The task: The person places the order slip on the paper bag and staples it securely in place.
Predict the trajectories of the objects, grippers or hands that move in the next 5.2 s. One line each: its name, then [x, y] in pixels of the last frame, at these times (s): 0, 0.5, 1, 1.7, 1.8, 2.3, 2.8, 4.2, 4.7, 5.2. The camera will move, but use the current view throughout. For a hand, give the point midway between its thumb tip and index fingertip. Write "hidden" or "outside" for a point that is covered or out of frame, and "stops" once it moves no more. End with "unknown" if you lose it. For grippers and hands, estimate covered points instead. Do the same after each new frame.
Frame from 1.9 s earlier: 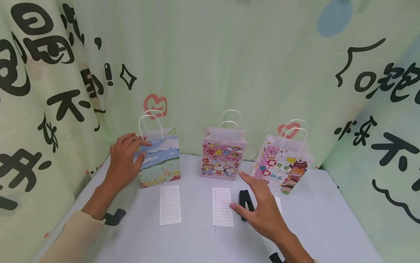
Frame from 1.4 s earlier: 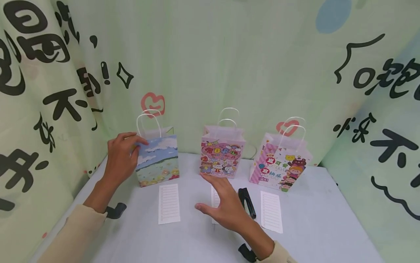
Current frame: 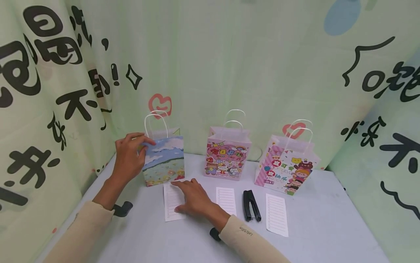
white order slip: [175, 201] [177, 193] [172, 187] [163, 161] [163, 159] [162, 158] [162, 155] stops
black stapler: [251, 205] [251, 205] [251, 205] [251, 205] [251, 205] [251, 205] [251, 205] [250, 205] [249, 203] [240, 197]
right hand: [180, 195] [184, 190] [178, 182] [170, 158] [170, 156] [169, 155] [187, 165] [251, 198] [250, 201] [243, 198]

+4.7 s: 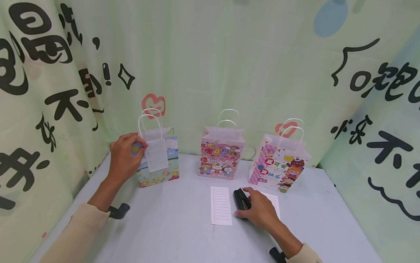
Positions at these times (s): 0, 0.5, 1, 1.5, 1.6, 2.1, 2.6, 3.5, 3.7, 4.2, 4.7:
black stapler: [243, 202] [234, 196] [214, 183] [190, 168] [186, 165] [165, 146] [151, 132] [152, 135] [153, 134] [168, 128] [194, 142]
right hand: [244, 199] [238, 196] [217, 183] [195, 171] [191, 168] [171, 150] [157, 134] [159, 138] [160, 137] [171, 132] [197, 146]

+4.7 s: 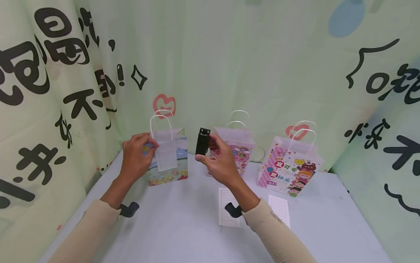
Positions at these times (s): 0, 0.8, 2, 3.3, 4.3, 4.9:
white order slip: [229, 207] [229, 207] [229, 207] [230, 209] [231, 191] [233, 165]
black stapler: [203, 142] [242, 180] [258, 205] stops
left hand: [164, 147] [163, 147] [189, 146] [228, 144] stops
right hand: [206, 146] [244, 179] [257, 197] [233, 201] [238, 185] [239, 160]

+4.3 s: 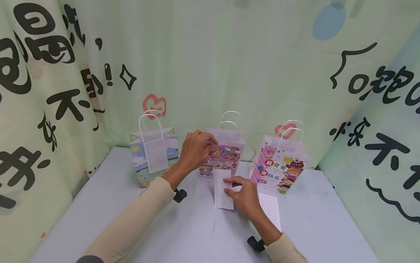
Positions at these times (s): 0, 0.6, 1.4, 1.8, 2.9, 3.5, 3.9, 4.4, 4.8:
white order slip: [223, 189] [224, 163] [221, 161] [222, 157] stops
black stapler: [249, 206] [249, 206] [249, 206] [249, 206] [247, 205] [246, 203] [242, 184] [236, 157] [231, 142]
right hand: [230, 184] [230, 159] [229, 154] [236, 160] [250, 195] [248, 203] [244, 185] [238, 158] [234, 144]

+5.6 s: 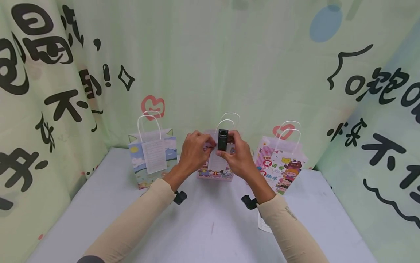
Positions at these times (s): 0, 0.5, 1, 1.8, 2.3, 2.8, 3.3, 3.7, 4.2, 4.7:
white order slip: [264, 220] [264, 220] [264, 220] [264, 220] [264, 220] [264, 220] [264, 220] [264, 220] [264, 220] [268, 203]
black stapler: [222, 141] [223, 137] [226, 138] [266, 151] [283, 169] [294, 192] [297, 209] stops
left hand: [219, 146] [219, 145] [219, 145] [219, 145] [219, 145] [219, 145] [223, 139] [246, 146] [266, 152] [278, 153]
right hand: [226, 144] [225, 141] [228, 141] [267, 155] [286, 172] [296, 193] [300, 209] [299, 211] [287, 204] [273, 206]

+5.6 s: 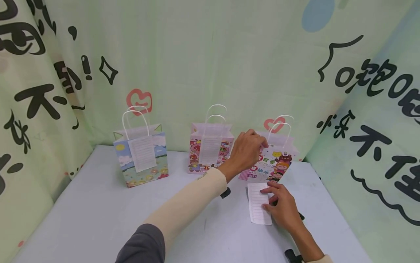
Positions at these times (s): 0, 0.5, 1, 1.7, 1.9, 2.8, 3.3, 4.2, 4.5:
white order slip: [259, 204] [263, 187] [270, 166] [270, 164] [270, 163] [270, 158] stops
black stapler: [296, 214] [296, 214] [296, 214] [296, 214] [296, 214] [296, 214] [288, 210] [294, 179] [297, 165]
right hand: [266, 197] [273, 180] [282, 160] [282, 158] [283, 159] [288, 201] [287, 208] [290, 177] [292, 164]

